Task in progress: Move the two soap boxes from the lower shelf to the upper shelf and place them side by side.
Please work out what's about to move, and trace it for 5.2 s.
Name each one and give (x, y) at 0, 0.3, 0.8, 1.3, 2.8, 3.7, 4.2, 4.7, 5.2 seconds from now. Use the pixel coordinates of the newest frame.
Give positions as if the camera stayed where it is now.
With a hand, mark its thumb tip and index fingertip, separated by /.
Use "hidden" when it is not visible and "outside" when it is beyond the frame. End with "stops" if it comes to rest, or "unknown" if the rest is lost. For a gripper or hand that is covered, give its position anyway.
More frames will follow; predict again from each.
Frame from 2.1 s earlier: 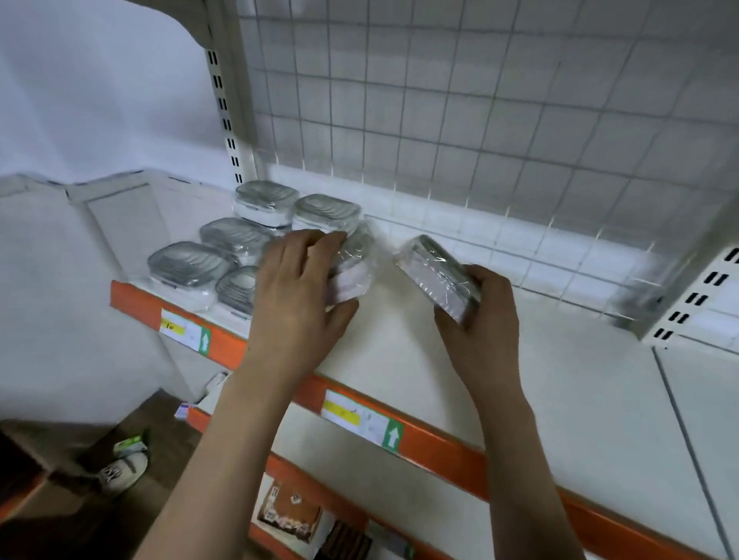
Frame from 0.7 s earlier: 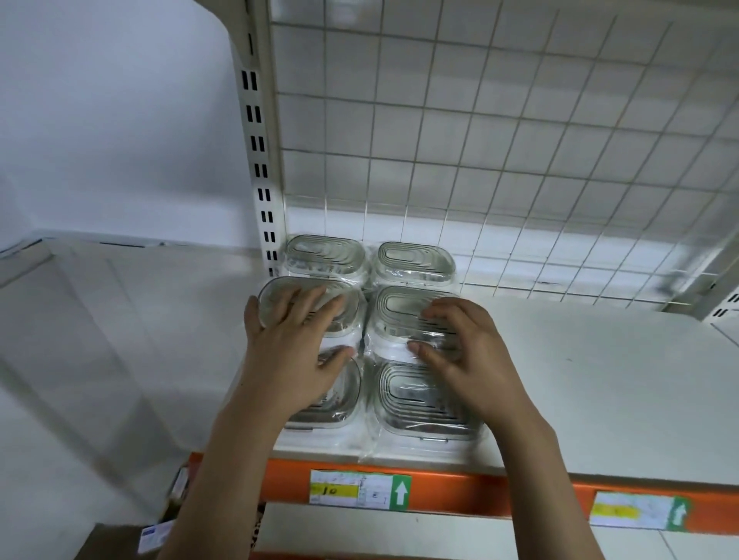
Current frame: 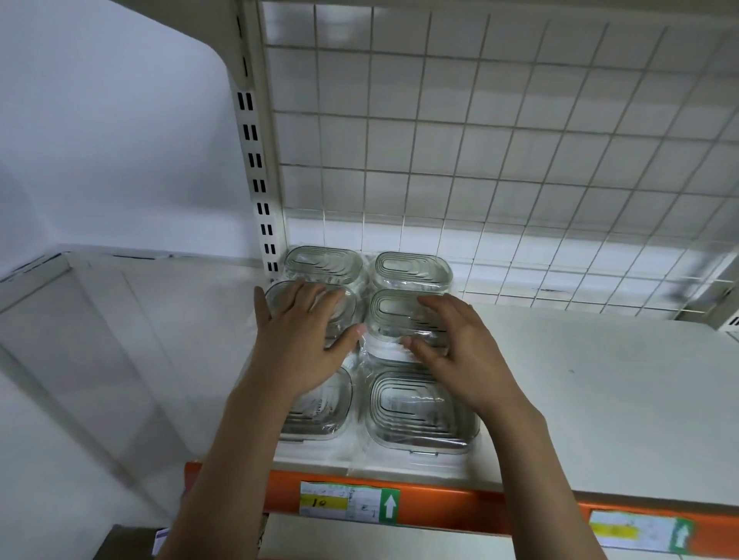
wrapped gray-lidded soap box: (408, 321) (431, 327) stops
left hand: (363, 325)/(343, 292) (447, 324)/(421, 305) (705, 432)/(659, 416) outside/(725, 420) outside outside outside outside outside
right hand: (403, 338)/(415, 300) (497, 328)/(500, 289) outside/(735, 370) outside outside outside outside outside outside

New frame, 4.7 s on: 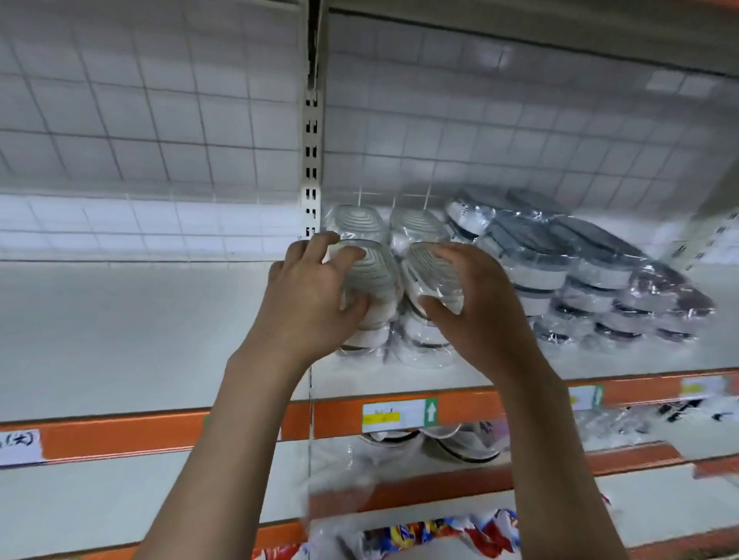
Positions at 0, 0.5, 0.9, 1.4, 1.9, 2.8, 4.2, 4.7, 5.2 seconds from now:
wrapped gray-lidded soap box: (367, 279) (367, 279) (362, 273) (176, 300) outside outside hidden hidden hidden
wrapped gray-lidded soap box: (434, 278) (437, 280) (439, 276) (278, 273) outside outside hidden hidden hidden
left hand: (369, 294)/(362, 244) (391, 331)/(382, 250) (361, 303)/(356, 235) (149, 345)/(141, 282) outside outside unknown
right hand: (423, 297)/(432, 248) (429, 323)/(432, 249) (434, 316)/(445, 242) (282, 328)/(296, 247) outside outside outside unknown

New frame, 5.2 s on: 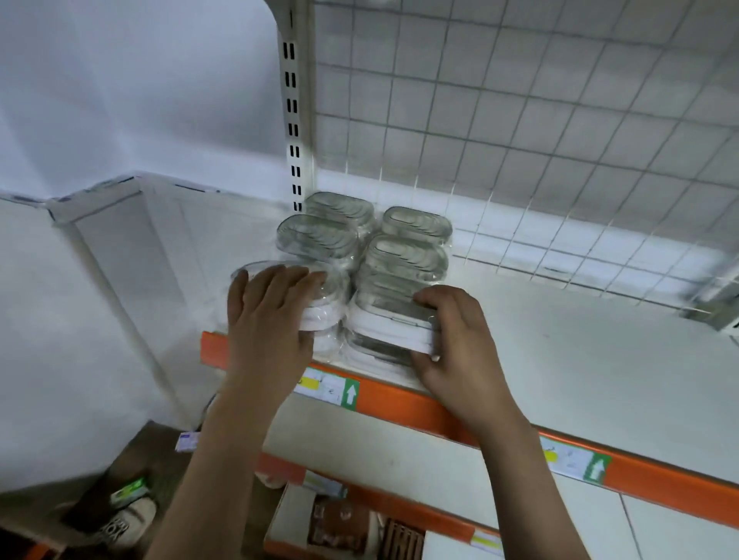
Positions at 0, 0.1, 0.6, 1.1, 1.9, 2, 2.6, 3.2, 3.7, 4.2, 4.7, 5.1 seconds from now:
wrapped gray-lidded soap box: (296, 294) (295, 290) (293, 283) (284, 278) stops
wrapped gray-lidded soap box: (395, 312) (394, 314) (388, 311) (392, 312) (442, 329) stops
left hand: (297, 335)/(315, 276) (316, 345)/(321, 286) (317, 320)/(320, 286) (346, 301)/(343, 277) outside outside outside outside outside outside outside outside
right hand: (416, 351)/(415, 300) (397, 351)/(411, 306) (384, 323)/(395, 302) (403, 326)/(414, 298) outside outside outside outside outside outside outside outside

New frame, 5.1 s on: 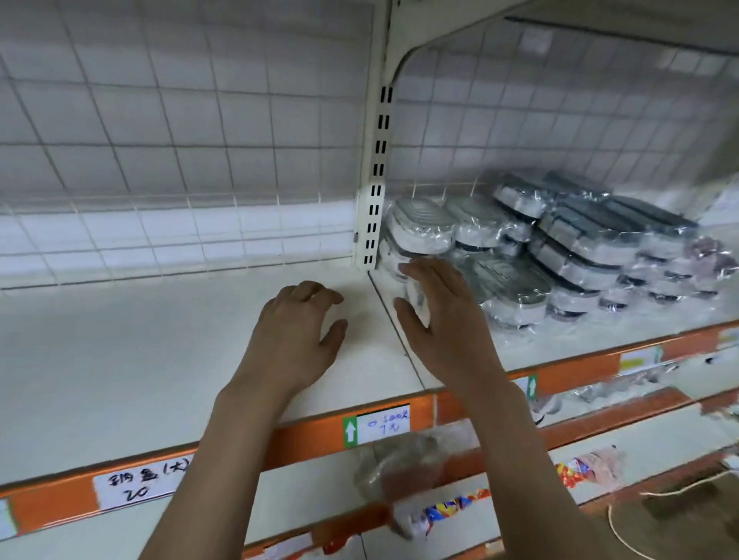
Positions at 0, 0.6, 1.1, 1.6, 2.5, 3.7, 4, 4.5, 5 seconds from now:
wrapped gray-lidded soap box: (420, 224) (427, 223) (409, 223) (436, 207) (45, 368) hidden hidden hidden hidden
wrapped gray-lidded soap box: (476, 222) (472, 220) (465, 220) (488, 195) (156, 297) outside outside hidden hidden
left hand: (341, 321)/(336, 299) (453, 239)/(442, 206) (449, 252)/(436, 202) (475, 225)/(448, 173) outside unknown
right hand: (401, 299)/(401, 269) (474, 243)/(474, 191) (462, 247)/(458, 194) (490, 222)/(507, 163) (157, 368)/(176, 269) outside unknown

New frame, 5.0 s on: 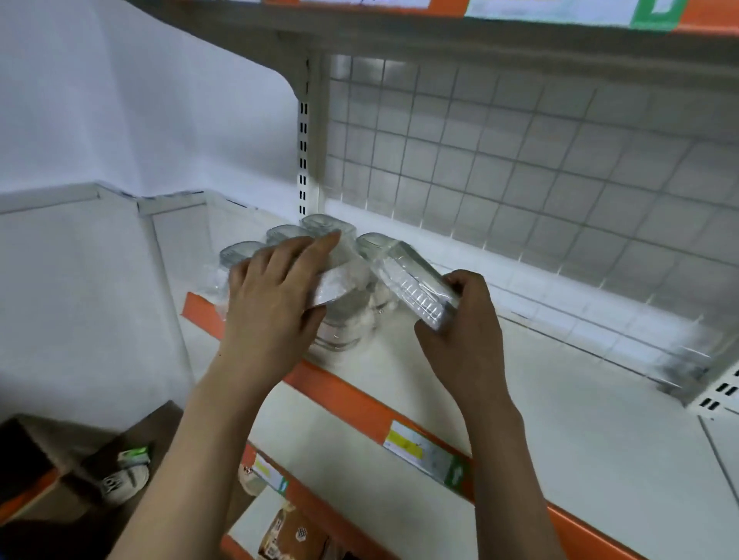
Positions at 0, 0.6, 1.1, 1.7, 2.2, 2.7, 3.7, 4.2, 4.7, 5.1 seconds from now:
wrapped gray-lidded soap box: (336, 274) (314, 197) (331, 203) (324, 213) (328, 212) (328, 215) (328, 215) hidden hidden hidden
wrapped gray-lidded soap box: (413, 283) (399, 218) (386, 237) (388, 239) (387, 237) (387, 236) (387, 236) (387, 236) hidden hidden
left hand: (319, 309)/(326, 234) (309, 214)/(326, 176) (320, 232)/(345, 192) (335, 229)/(350, 201) (340, 231)/(350, 205) (400, 255)/(404, 235) (533, 487)/(525, 459) outside outside outside
right hand: (425, 323)/(439, 283) (405, 239)/(413, 206) (391, 255)/(396, 227) (370, 252)/(387, 233) (364, 246)/(388, 226) (405, 266)/(426, 239) (572, 489)/(575, 461) outside outside outside

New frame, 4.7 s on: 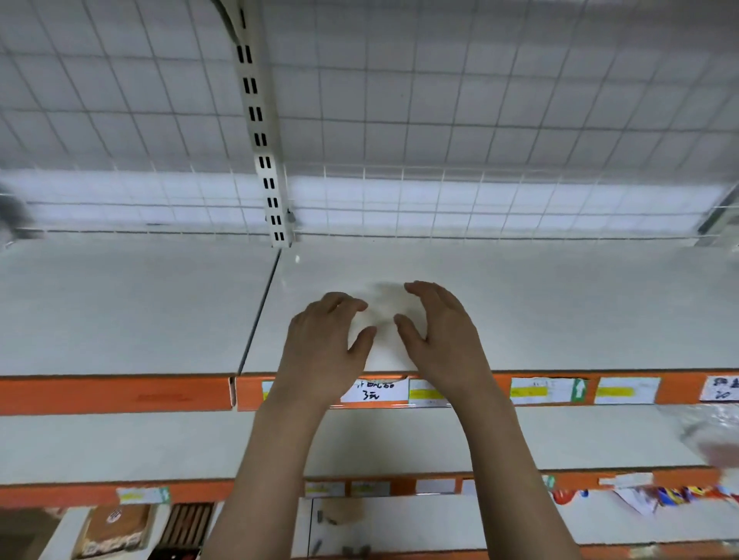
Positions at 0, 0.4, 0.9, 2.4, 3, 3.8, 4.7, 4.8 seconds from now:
wrapped gray-lidded soap box: hidden hidden outside outside outside outside outside (722, 269)
left hand: (372, 324)/(364, 302) (391, 301)/(382, 279) (530, 306)/(506, 283) outside outside outside outside outside
right hand: (399, 313)/(403, 283) (440, 308)/(443, 278) (593, 316)/(588, 283) outside outside outside outside outside

